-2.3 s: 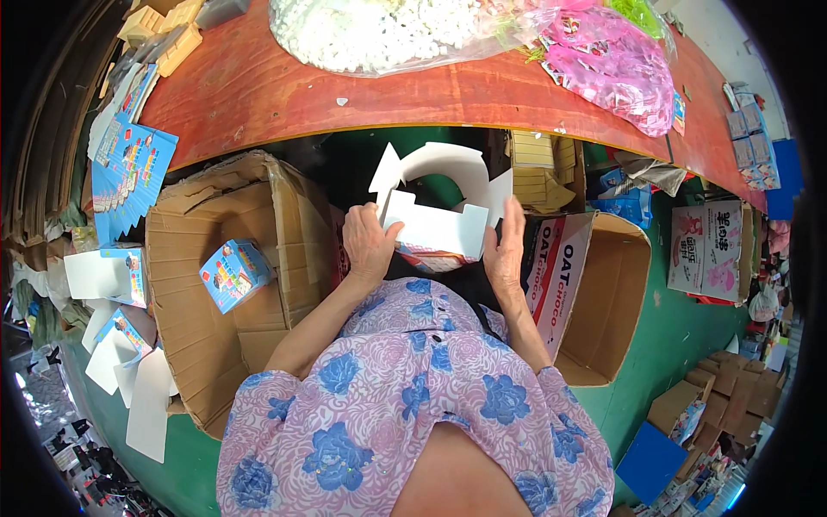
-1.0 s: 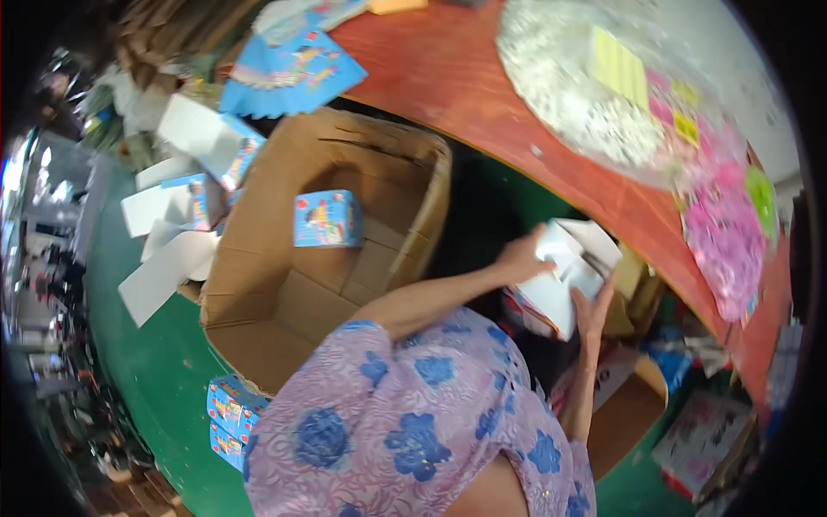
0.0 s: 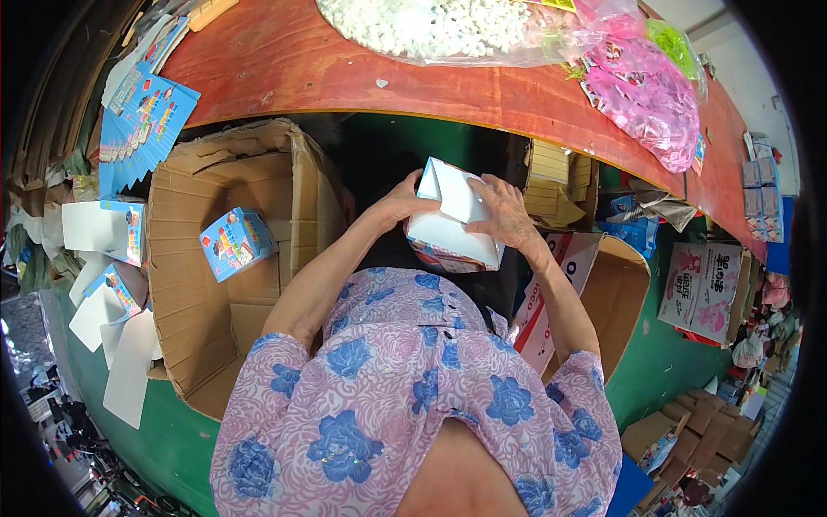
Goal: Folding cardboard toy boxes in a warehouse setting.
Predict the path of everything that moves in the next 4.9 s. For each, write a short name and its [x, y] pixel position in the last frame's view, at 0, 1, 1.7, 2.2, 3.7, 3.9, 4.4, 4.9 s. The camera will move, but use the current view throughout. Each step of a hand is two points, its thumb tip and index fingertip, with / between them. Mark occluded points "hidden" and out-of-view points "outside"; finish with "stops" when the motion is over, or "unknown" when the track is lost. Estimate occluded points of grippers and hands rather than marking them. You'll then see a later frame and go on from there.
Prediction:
blue printed cardboard toy box: [452, 220] [451, 221] [449, 221] [461, 221] [106, 348] [122, 345] [134, 356] [141, 356]
left hand: [446, 209]/[430, 176] [436, 214]/[443, 201] [437, 210]/[439, 200] [448, 198]/[454, 190] [143, 312]/[140, 309] [166, 328]/[165, 324] [184, 327]/[182, 324] [177, 332]/[177, 329]
right hand: [475, 231]/[477, 182] [474, 223]/[475, 179] [466, 219]/[479, 178] [492, 218]/[499, 181] [471, 194]/[469, 193] [473, 204]/[471, 203] [462, 223]/[460, 221] [472, 235]/[469, 234]

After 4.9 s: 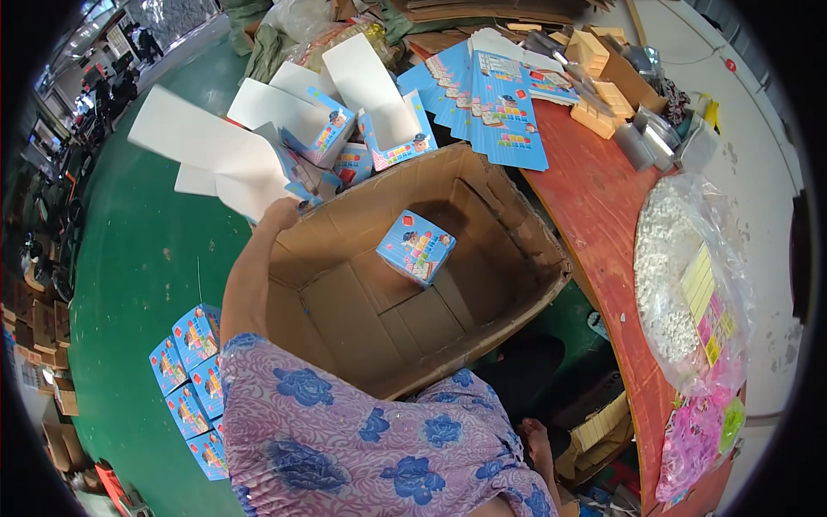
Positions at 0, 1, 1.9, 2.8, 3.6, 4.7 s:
blue printed cardboard toy box: [258, 181] [278, 174] stops
blue printed cardboard toy box: [507, 106] [505, 105] [538, 139] [551, 258] [558, 335] [585, 419]
left hand: [296, 213]/[298, 210] [487, 175]/[500, 156] [593, 232]/[592, 230] [541, 240]/[538, 206] [548, 282]/[551, 301] [565, 421]/[588, 405]
right hand: [527, 423]/[524, 421] [515, 425]/[514, 421] [511, 426]/[510, 423] [581, 377]/[579, 377] [575, 441]/[580, 438] [582, 457]/[602, 434]

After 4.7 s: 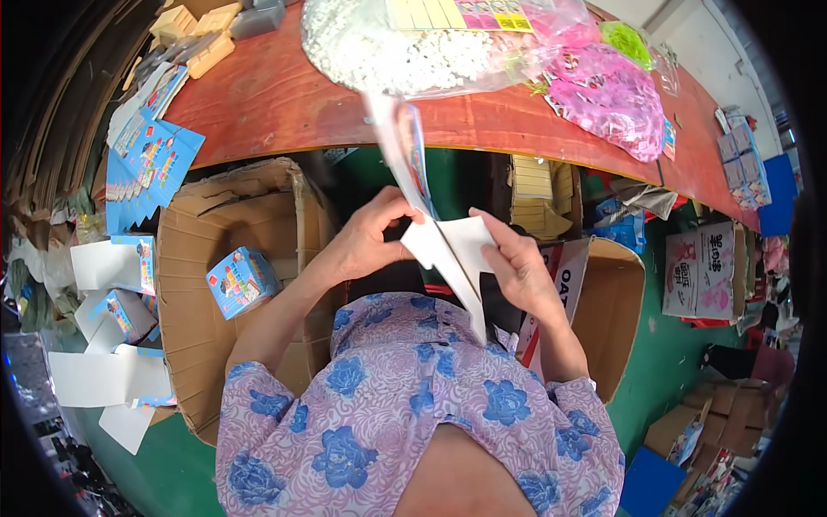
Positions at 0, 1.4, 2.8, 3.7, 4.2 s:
left hand: [423, 256]/[422, 220] [399, 230]/[388, 235] [403, 232]/[419, 206] [426, 214]/[424, 170] [410, 208]/[419, 186]
right hand: [491, 254]/[476, 218] [505, 229]/[501, 204] [475, 221]/[471, 211] [474, 213]/[480, 187] [445, 226]/[459, 209]

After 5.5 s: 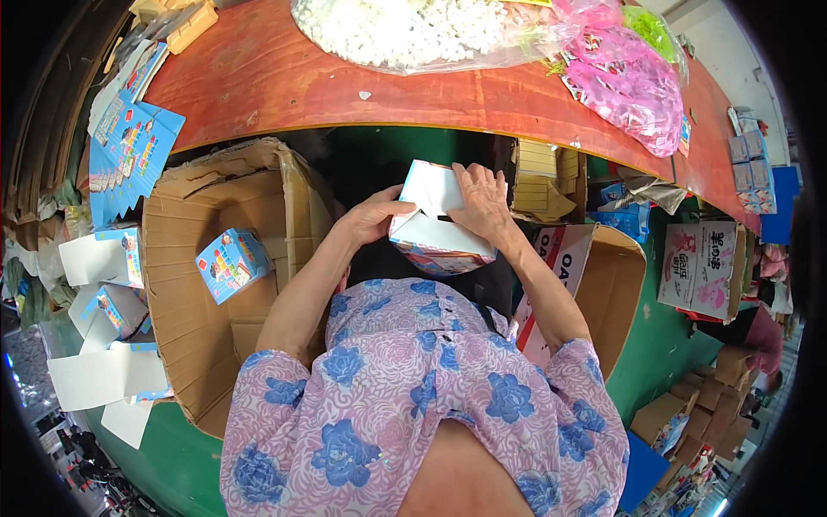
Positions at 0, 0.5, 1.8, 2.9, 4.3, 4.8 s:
blue printed cardboard toy box: [439, 222] [447, 220] [443, 265] [45, 247] [99, 267] [80, 266]
left hand: [421, 208]/[427, 191] [427, 200]/[428, 186] [460, 229]/[471, 218] [89, 240]/[89, 234] [125, 265]/[124, 261] [121, 235]/[117, 230]
right hand: [456, 216]/[460, 168] [446, 215]/[452, 165] [548, 152]/[544, 135] [478, 211]/[477, 209] [462, 239]/[460, 238] [462, 246]/[460, 243]

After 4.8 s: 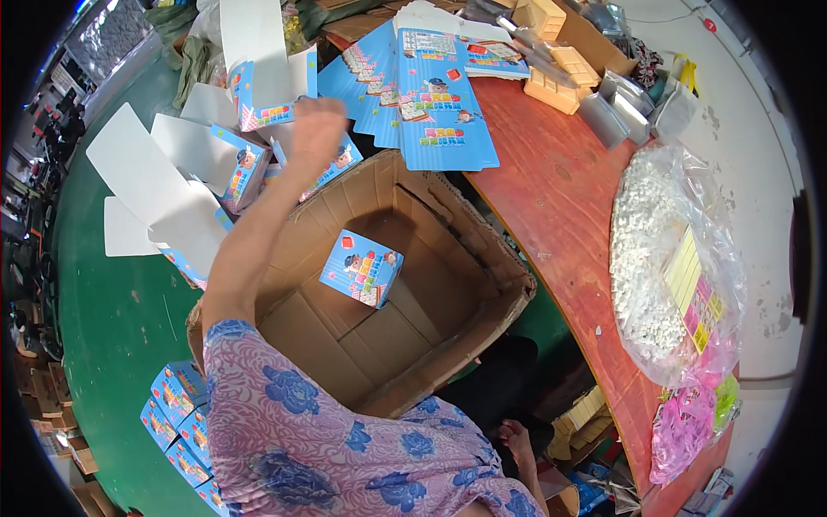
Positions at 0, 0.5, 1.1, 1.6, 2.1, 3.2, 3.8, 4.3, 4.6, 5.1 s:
blue printed cardboard toy box: [439, 93] [444, 92] [441, 89] [457, 78] [502, 135] [587, 447] [567, 435] [531, 380] [544, 401] [563, 429]
left hand: [333, 124]/[335, 115] [436, 158]/[436, 144] [439, 163]/[436, 162] [509, 143]/[508, 144] [574, 251]/[570, 244] [562, 400]/[566, 369] [557, 364]/[557, 373] [526, 375]/[528, 371] [539, 420]/[536, 416] [544, 417]/[558, 410]
right hand: [505, 429]/[504, 424] [500, 430]/[500, 424] [494, 431]/[496, 424] [493, 423]/[498, 412] [574, 311]/[566, 293] outside outside [581, 442]/[587, 438] [514, 450]/[565, 414] [582, 473]/[607, 456]

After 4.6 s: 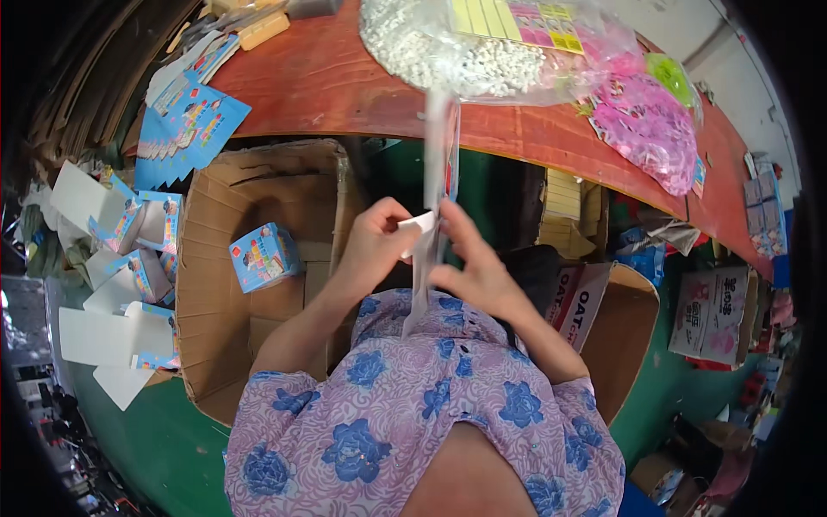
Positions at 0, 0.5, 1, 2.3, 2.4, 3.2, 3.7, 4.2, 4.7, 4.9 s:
blue printed cardboard toy box: [434, 213] [490, 221] [499, 235] [479, 232] [479, 232] [491, 230] [479, 232] stops
left hand: [419, 229]/[415, 228] [425, 222]/[430, 204] [466, 266]/[484, 248] [439, 247]/[418, 253] [442, 247]/[420, 253] [458, 238]/[438, 200] [449, 235]/[459, 199] [453, 212]/[456, 201] [458, 207]/[446, 184] [460, 201]/[443, 158]
right hand: [433, 274]/[451, 203] [558, 239]/[562, 202] [575, 234]/[568, 197] [525, 236]/[544, 211] [518, 234]/[542, 208] [540, 250]/[547, 214] [504, 234]/[502, 210] [498, 226]/[505, 206] [498, 222]/[522, 174] [497, 231]/[513, 179]

